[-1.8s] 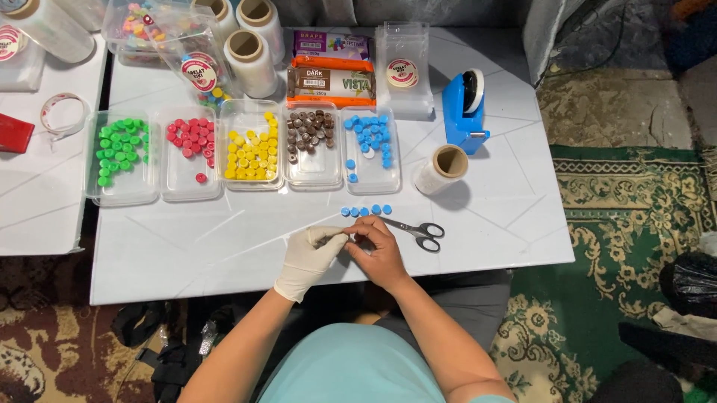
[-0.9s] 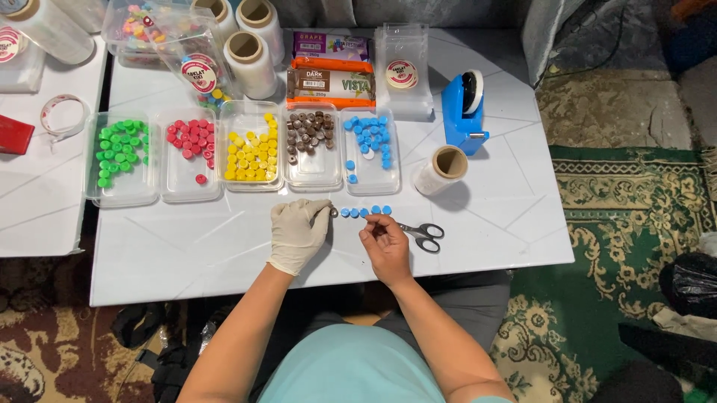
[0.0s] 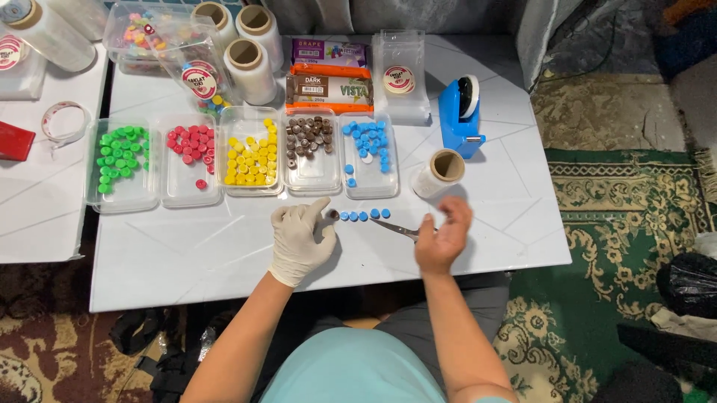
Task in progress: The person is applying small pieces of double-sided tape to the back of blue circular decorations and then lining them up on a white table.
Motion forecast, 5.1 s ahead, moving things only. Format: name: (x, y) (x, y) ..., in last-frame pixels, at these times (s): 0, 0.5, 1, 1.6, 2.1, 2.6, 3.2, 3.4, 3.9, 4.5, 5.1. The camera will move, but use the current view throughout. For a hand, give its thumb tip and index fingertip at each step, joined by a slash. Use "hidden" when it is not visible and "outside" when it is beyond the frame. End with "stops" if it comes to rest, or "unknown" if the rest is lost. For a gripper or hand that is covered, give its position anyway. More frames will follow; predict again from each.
black-handled scissors: (410, 233) (410, 233) (410, 233) (410, 233) (410, 233) (410, 233) (417, 236) (419, 236) (453, 241) (467, 207) (446, 201)
left hand: (326, 230)/(328, 202) (338, 221)/(338, 207) (412, 187)/(407, 173) (415, 177)/(413, 179) (409, 190)/(404, 193) (403, 199)/(398, 203) stops
right hand: (429, 213)/(444, 204) (421, 199)/(452, 163) (416, 198)/(452, 168) (418, 198)/(452, 168) (414, 199)/(455, 167) (415, 199)/(457, 170) (428, 248)/(421, 232) (431, 247)/(420, 227) (469, 260)/(458, 241) (498, 215)/(488, 209) (471, 196)/(469, 210)

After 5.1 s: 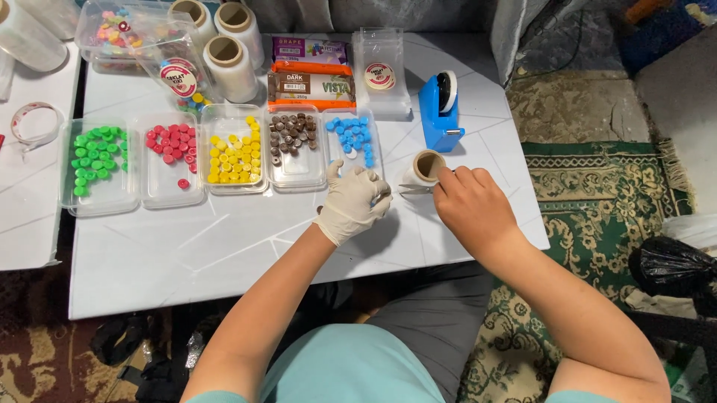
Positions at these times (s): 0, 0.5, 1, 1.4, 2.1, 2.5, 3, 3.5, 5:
black-handled scissors: (428, 190) (417, 201) (411, 246) (382, 254) (369, 254) (359, 246) (365, 241) (409, 231) (410, 228)
piece of clear plastic film: hidden (389, 200) (340, 241) (340, 253) (336, 250) (321, 235) (318, 232) (323, 232) (355, 233)
left hand: (387, 198)/(381, 199) (379, 199)/(377, 199) (334, 241)/(338, 238) (337, 247)/(343, 242) (332, 245)/(337, 241) (316, 227)/(316, 224) (311, 231)/(309, 232) (316, 233)/(316, 236) (305, 189)/(306, 187)
right hand: (451, 186)/(450, 199) (441, 201)/(435, 212) (424, 269)/(410, 244) (399, 275)/(384, 252) (387, 266)/(373, 251) (380, 261)/(369, 246) (375, 261)/(371, 242) (429, 252)/(422, 237) (378, 220)/(377, 222)

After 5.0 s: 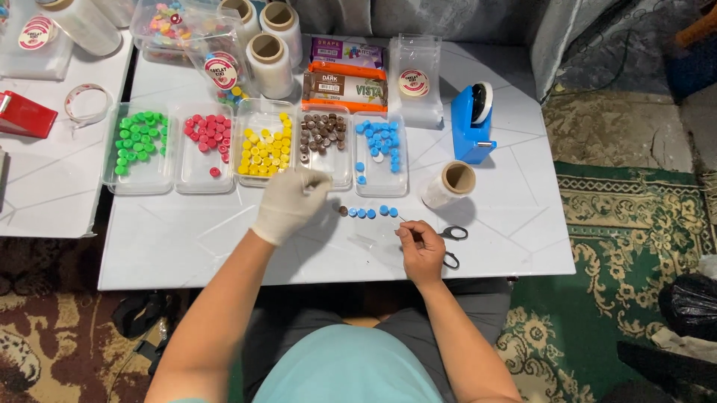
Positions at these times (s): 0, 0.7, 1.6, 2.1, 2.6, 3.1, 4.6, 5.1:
piece of clear plastic film: (378, 237) (378, 235) (366, 245) (359, 251) (360, 250) (357, 250) (351, 252) (349, 250)
left hand: (333, 189)/(334, 187) (317, 147)/(318, 148) (352, 241)/(347, 233) (363, 266)/(354, 244) (363, 264)/(352, 243) (364, 265)/(353, 244) (351, 243)/(352, 245) (349, 245)/(349, 242)
right hand: (402, 226)/(400, 228) (402, 221)/(401, 223) (385, 240)/(382, 241) (364, 249)/(365, 245) (362, 252)/(366, 243) (356, 255)/(359, 244) (355, 250)/(356, 243) (353, 249)/(356, 240)

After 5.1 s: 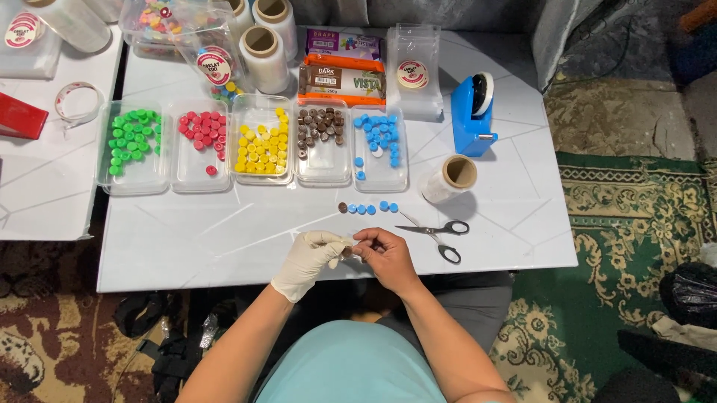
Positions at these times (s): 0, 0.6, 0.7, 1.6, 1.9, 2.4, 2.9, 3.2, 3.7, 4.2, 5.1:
round brown candy: (347, 251) (350, 250) (351, 250) (347, 243) (358, 245) (360, 251) (359, 256) (356, 255) (360, 253) (360, 250) (361, 246)
left hand: (349, 243)/(349, 240) (351, 245)/(350, 238) (353, 247)/(351, 239) (349, 241)/(345, 234) (362, 250)/(357, 237) (361, 248)/(356, 251) (367, 262)/(360, 249) (366, 265)/(357, 242) (364, 258)/(349, 238) (360, 250)/(362, 246) (365, 246)/(362, 239)
right hand: (354, 247)/(356, 237) (369, 241)/(370, 239) (361, 252)/(362, 247) (361, 249)/(362, 245) (365, 248)/(364, 247) (363, 251)/(361, 252) (362, 261)/(358, 254) (361, 266)/(354, 250) (363, 262)/(361, 253) (363, 251)/(360, 245) (366, 251)/(361, 252)

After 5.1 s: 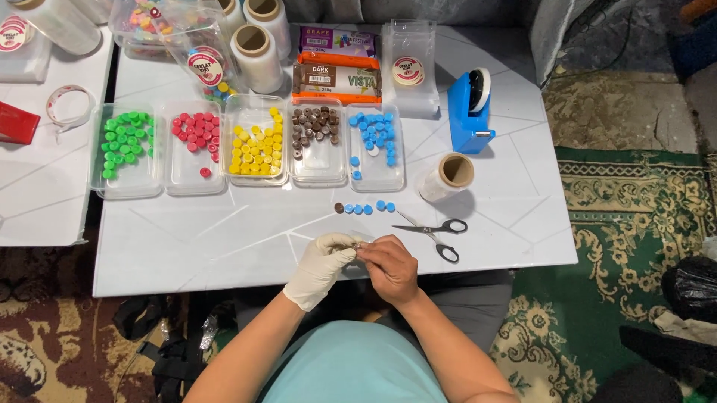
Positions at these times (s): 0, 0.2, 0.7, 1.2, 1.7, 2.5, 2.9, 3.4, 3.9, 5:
left hand: (361, 247)/(358, 239) (363, 248)/(358, 239) (367, 256)/(361, 242) (359, 251)/(357, 238) (361, 259)/(352, 219) (358, 250)/(346, 225) (356, 242)/(344, 221) (355, 247)/(353, 220) (357, 250)/(352, 225) (357, 244)/(353, 232)
right hand: (362, 252)/(357, 253) (360, 250)/(357, 250) (358, 257)/(367, 248) (366, 248)/(366, 237) (363, 250)/(358, 249) (363, 247)/(360, 253) (361, 247)/(356, 245) stops

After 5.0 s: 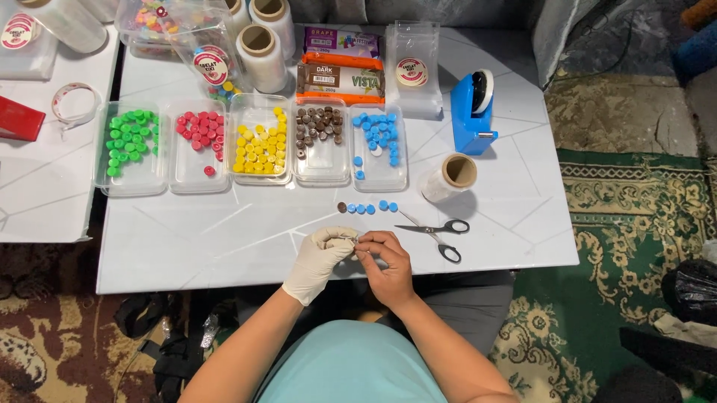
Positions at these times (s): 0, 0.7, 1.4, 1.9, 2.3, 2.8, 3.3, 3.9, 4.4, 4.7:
small piece of clear tape: hidden hidden hidden hidden hidden hidden (488, 137) (510, 156) (364, 229) (362, 240)
right hand: (359, 247)/(357, 247) (356, 253)/(364, 233) (354, 257)/(359, 237) (477, 188)/(477, 185) (494, 128)/(487, 126) (494, 128)/(492, 130) (486, 143)/(484, 148) (511, 160)/(507, 158) (366, 244)/(363, 226) (361, 246)/(366, 235)

